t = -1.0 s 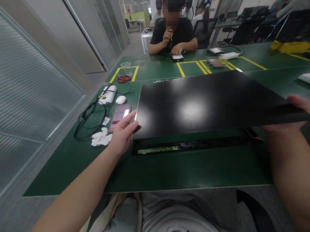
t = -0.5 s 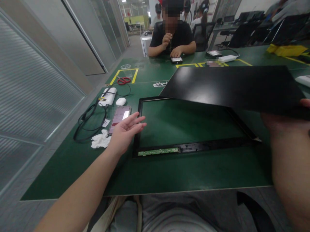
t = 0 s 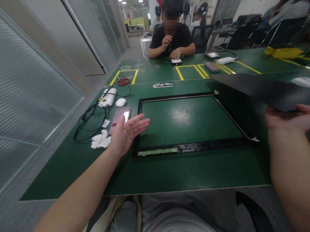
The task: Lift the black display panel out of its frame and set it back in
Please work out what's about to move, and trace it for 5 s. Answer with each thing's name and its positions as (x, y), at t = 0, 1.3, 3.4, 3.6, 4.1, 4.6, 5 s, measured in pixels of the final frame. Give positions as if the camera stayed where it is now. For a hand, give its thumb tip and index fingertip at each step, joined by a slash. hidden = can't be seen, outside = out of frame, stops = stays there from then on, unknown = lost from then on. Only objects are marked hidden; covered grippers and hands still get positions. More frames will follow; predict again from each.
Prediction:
black display panel: (266, 90) hidden (186, 117) (168, 113) (154, 113) (159, 118) (160, 117)
left hand: (125, 111)/(145, 116) (147, 125)/(146, 121) (130, 120)/(133, 107) (114, 114)/(116, 98) (111, 115)/(113, 98) stops

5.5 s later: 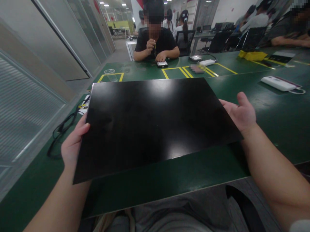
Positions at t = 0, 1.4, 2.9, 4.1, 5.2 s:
black display panel: (156, 121) (154, 118) (165, 126) (172, 121) (174, 122)
left hand: (93, 121)/(94, 102) (92, 122)/(93, 103) (114, 124)/(109, 124) (130, 136)/(127, 118) (136, 137)/(131, 125)
right hand: (238, 90)/(209, 97) (227, 93)/(203, 105) (222, 100)/(218, 102) (223, 101)/(221, 104) (208, 111)/(209, 111)

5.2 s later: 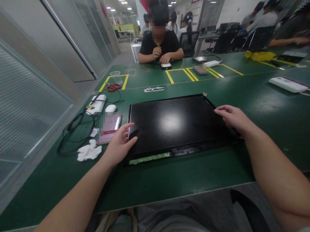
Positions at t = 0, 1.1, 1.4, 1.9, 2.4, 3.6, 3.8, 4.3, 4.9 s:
left hand: (140, 138)/(135, 125) (139, 138)/(134, 124) (138, 138)/(133, 121) (139, 140)/(133, 121) (139, 141)/(135, 124) (143, 145)/(142, 132) (145, 149)/(144, 133) (147, 151)/(145, 136) (139, 140)/(135, 128)

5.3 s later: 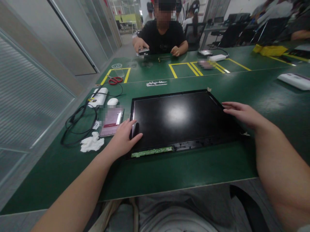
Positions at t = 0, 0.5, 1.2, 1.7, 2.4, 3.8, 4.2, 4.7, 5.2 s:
left hand: (141, 134)/(136, 122) (141, 133)/(137, 123) (140, 133)/(137, 123) (140, 133)/(137, 123) (145, 142)/(138, 122) (135, 129)/(129, 118) (134, 129)/(129, 118) (135, 130)/(130, 118) (136, 130)/(132, 119)
right hand: (222, 111)/(220, 106) (230, 107)/(229, 93) (226, 109)/(224, 98) (224, 112)/(222, 100) (222, 114)/(221, 100) (221, 115)/(219, 103) (221, 115)/(218, 103) (222, 114)/(220, 103) (223, 110)/(220, 105)

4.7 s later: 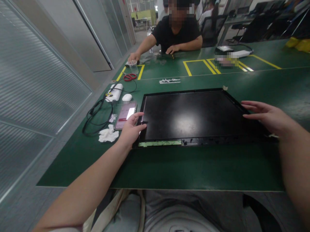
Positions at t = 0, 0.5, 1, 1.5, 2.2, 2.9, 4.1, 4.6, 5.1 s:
left hand: (148, 126)/(143, 114) (148, 126)/(145, 115) (151, 125)/(145, 114) (152, 127)/(148, 115) (150, 126)/(149, 117) (148, 121)/(145, 113) (145, 120)/(139, 109) (146, 120)/(146, 108) (147, 118)/(150, 112)
right hand: (241, 117)/(240, 104) (243, 113)/(240, 107) (242, 114)/(241, 109) (239, 117)/(237, 110) (238, 115)/(236, 110) (239, 115)/(236, 112) stops

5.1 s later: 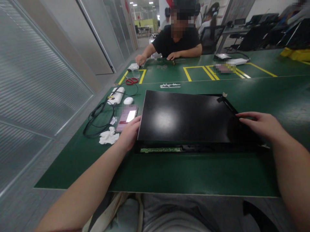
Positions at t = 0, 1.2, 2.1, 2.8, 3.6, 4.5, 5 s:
black display panel: (188, 118) (188, 117) (191, 112) (194, 109) (196, 104) (243, 90) (274, 95)
left hand: (148, 122)/(150, 116) (151, 123)/(151, 112) (151, 123)/(149, 107) (147, 120)/(146, 106) (145, 120)/(144, 104) (150, 123)/(150, 118) (153, 135)/(153, 124)
right hand: (240, 119)/(236, 117) (240, 120)/(236, 118) (245, 111)/(240, 116) unknown

